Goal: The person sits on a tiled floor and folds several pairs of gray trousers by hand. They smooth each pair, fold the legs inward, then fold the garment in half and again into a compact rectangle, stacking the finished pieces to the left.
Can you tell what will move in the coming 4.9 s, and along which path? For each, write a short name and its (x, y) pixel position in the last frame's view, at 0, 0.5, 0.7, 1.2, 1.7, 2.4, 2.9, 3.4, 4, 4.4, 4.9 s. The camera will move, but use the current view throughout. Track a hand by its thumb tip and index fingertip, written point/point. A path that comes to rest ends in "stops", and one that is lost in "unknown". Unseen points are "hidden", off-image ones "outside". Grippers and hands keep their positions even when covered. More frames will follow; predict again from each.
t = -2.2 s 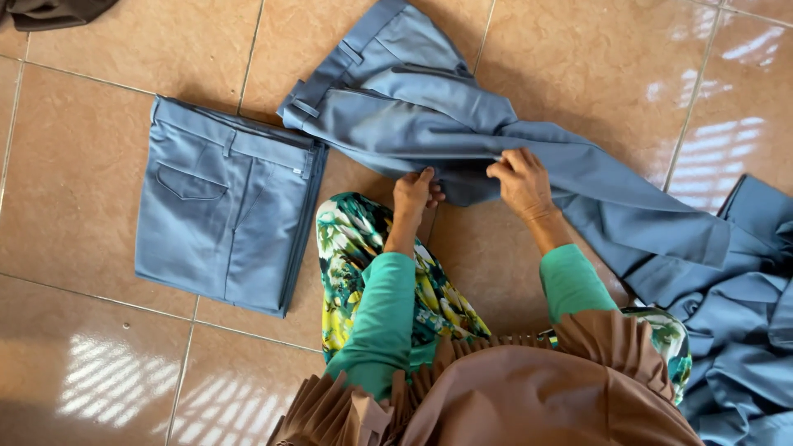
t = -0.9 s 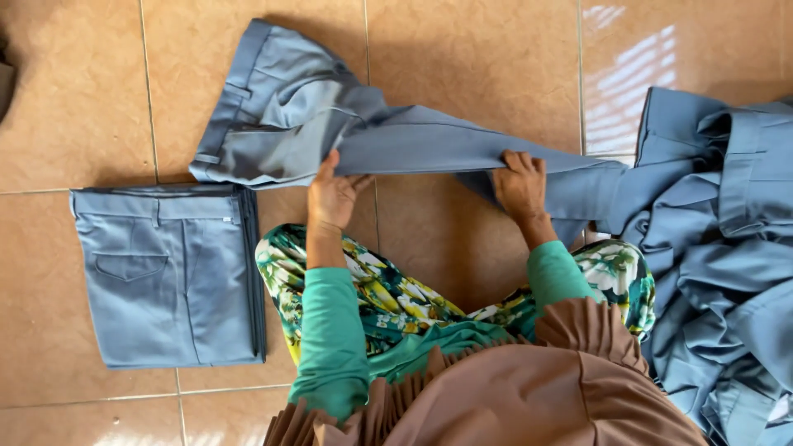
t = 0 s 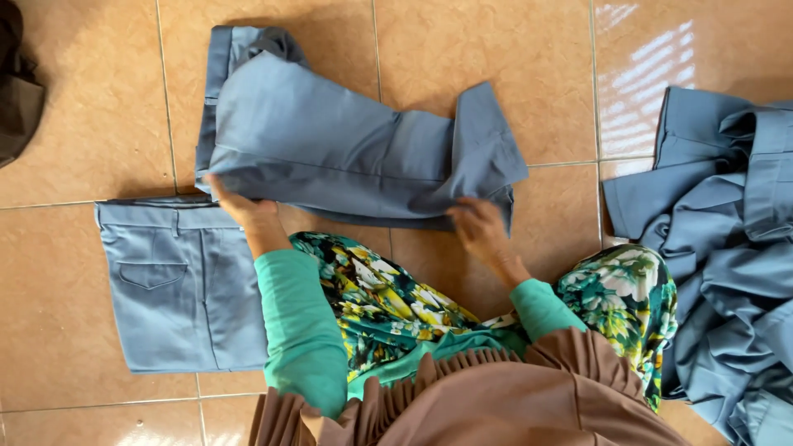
gray-blue trousers: (353, 149) (348, 146) (348, 145) (356, 147) (365, 147) (367, 135) (354, 148) (366, 142) (368, 157) (366, 158) (362, 155)
left hand: (207, 172)/(225, 171) (379, 204)/(366, 175) (362, 195)/(356, 172) (374, 201)/(355, 167) (380, 198)/(430, 238) (253, 135)/(248, 124) (333, 186)/(320, 193) (372, 159)/(366, 185) (342, 158)/(328, 141) (352, 113)/(348, 107) (297, 105)/(293, 97)
right hand: (455, 218)/(451, 214) (478, 160)/(501, 146) (472, 141)/(481, 117) (526, 149)/(529, 140) (501, 95)/(522, 52) (501, 165)/(519, 134) (502, 201)/(530, 181) (538, 170)/(552, 149) (537, 162)/(567, 142) (542, 168)/(552, 163) (537, 169)/(547, 173)

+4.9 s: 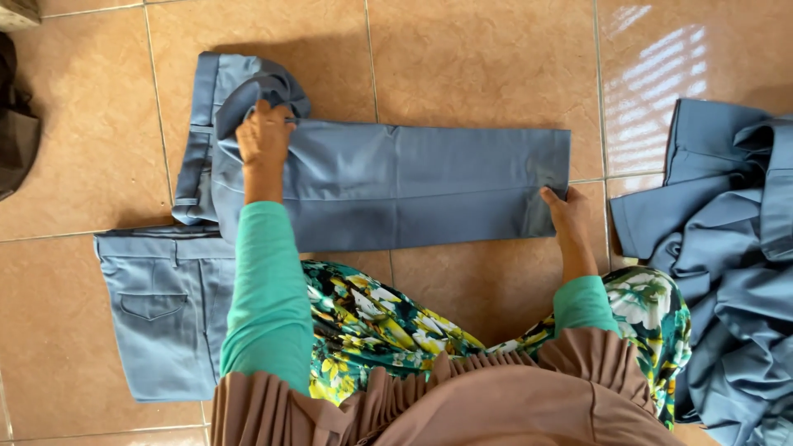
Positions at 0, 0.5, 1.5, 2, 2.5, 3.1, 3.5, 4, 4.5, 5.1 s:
gray-blue trousers: (359, 176) (359, 177) (349, 171) (348, 176) (350, 179) (349, 175) (376, 172) (490, 178) (425, 155) (422, 158)
left hand: (293, 127)/(288, 119) (295, 125)/(298, 115) (361, 236)/(360, 237) (455, 194)/(461, 166) (435, 169)/(424, 141) (415, 183)/(395, 161) (422, 193)/(401, 174) (599, 220)/(587, 196) (428, 166)/(418, 185) (426, 189)/(412, 172)
right hand: (541, 187)/(552, 189) (534, 192)/(542, 197) (532, 189)/(539, 190) (463, 179)/(467, 152) (495, 161)/(509, 136) (524, 191)/(567, 167) (564, 187)/(576, 171) (724, 192)/(730, 165) (442, 200)/(449, 177) (532, 185)/(534, 173)

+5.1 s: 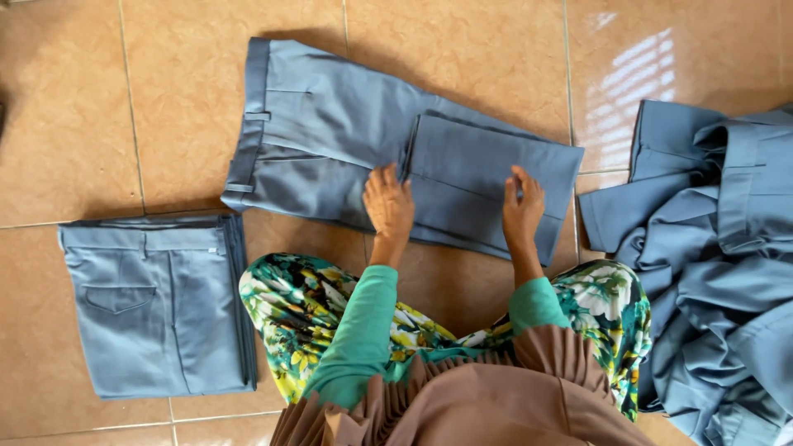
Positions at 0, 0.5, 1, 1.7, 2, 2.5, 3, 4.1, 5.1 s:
gray-blue trousers: (403, 151) (404, 153) (400, 157) (397, 158) (400, 164) (393, 155) (390, 154) (436, 189) (428, 190)
left hand: (407, 183)/(394, 166) (461, 163)/(459, 136) (444, 177)/(439, 150) (317, 185)/(303, 181) (268, 172)/(258, 192) (266, 197)/(240, 191) (414, 221)/(405, 190) (358, 184)/(384, 189) (396, 205)/(389, 183)
right hand: (511, 180)/(513, 168) (539, 158)/(564, 136) (506, 194)/(522, 170) (452, 213)/(448, 198) (353, 229)/(334, 201) (369, 237)/(357, 220) (528, 199)/(535, 182) (389, 238)/(402, 190) (446, 205)/(450, 181)

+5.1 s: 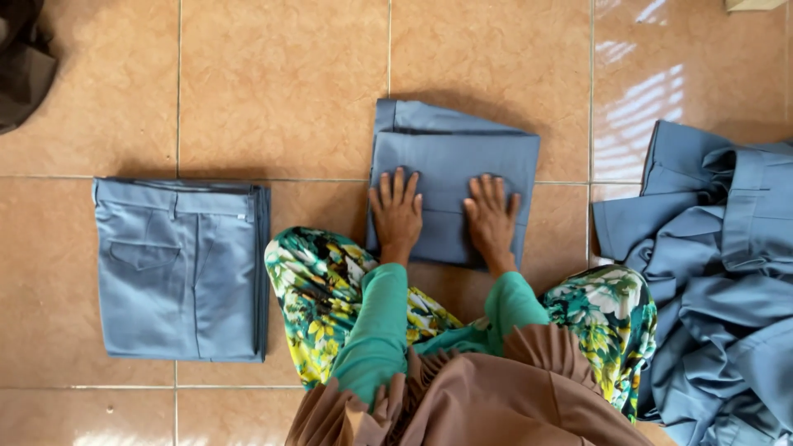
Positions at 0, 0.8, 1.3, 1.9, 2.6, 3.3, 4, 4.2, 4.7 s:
right hand: (467, 200)/(474, 178) (490, 159)/(502, 138) (496, 129)/(508, 147) (419, 184)/(423, 159) (472, 237)/(486, 212) (462, 277)/(493, 226) (480, 233)/(501, 218) (494, 226)/(504, 213) (504, 225)/(514, 214)

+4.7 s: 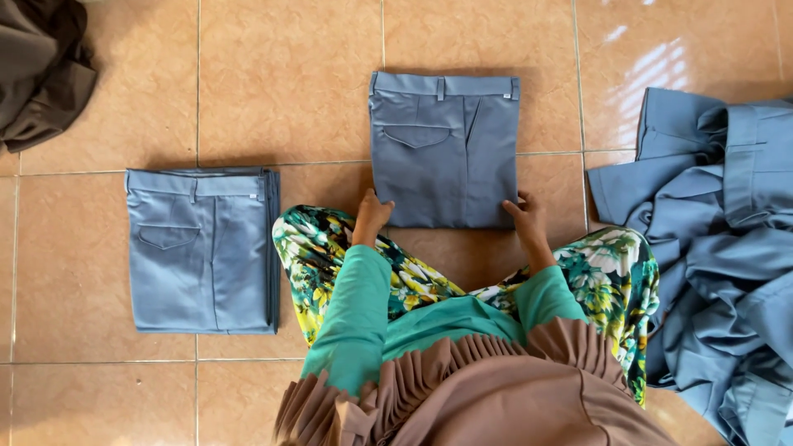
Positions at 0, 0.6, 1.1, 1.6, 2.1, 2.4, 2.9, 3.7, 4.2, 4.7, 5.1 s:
gray-blue trousers: (444, 151) (442, 153) (441, 148) (441, 150) (442, 153) (443, 145) (447, 154) (451, 152) (376, 121) (209, 196) (210, 243)
left hand: (394, 203)/(372, 191) (465, 191)/(462, 166) (419, 154)/(398, 130) (438, 136)/(427, 110) (444, 106)/(444, 81) (453, 153)/(449, 127) (392, 169)/(364, 152) (409, 158)/(392, 162) (335, 118)/(317, 117) (158, 209)/(135, 212) (169, 255)/(148, 258)
right hand: (502, 198)/(511, 188) (468, 179)/(476, 154) (465, 163)/(483, 139) (453, 135)/(465, 110) (450, 102)/(455, 77) (452, 139)/(461, 112) (493, 162)/(502, 141) (493, 157)/(507, 157) (409, 121)/(425, 122) (252, 201)/(273, 188) (262, 249)/(278, 238)

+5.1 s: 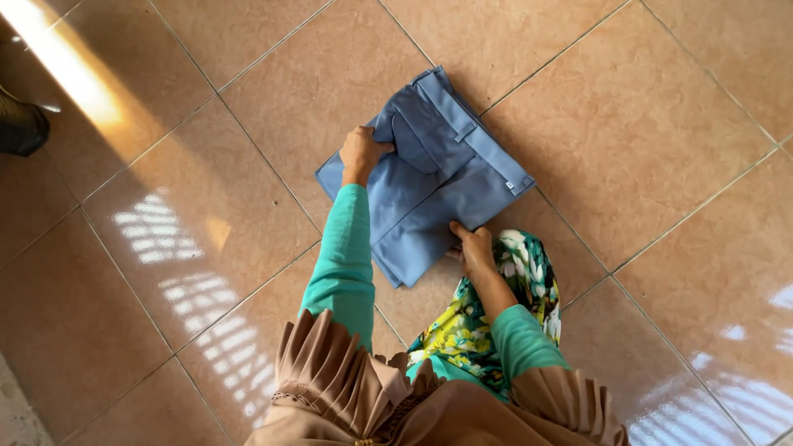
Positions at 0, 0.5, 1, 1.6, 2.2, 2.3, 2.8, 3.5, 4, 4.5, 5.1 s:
left hand: (394, 151)/(377, 135) (391, 153)/(370, 132) (466, 184)/(452, 160) (469, 189)/(457, 163) (523, 192)/(516, 163) (530, 193)/(524, 164) (613, 266)/(621, 238) (728, 440)/(751, 421) outside outside outside
right hand: (452, 221)/(462, 222) (447, 228)/(460, 228) (474, 181)/(479, 155) (476, 189)/(484, 162) (539, 199)/(559, 175) (545, 201)/(566, 177) (622, 278)/(657, 267) outside outside outside outside

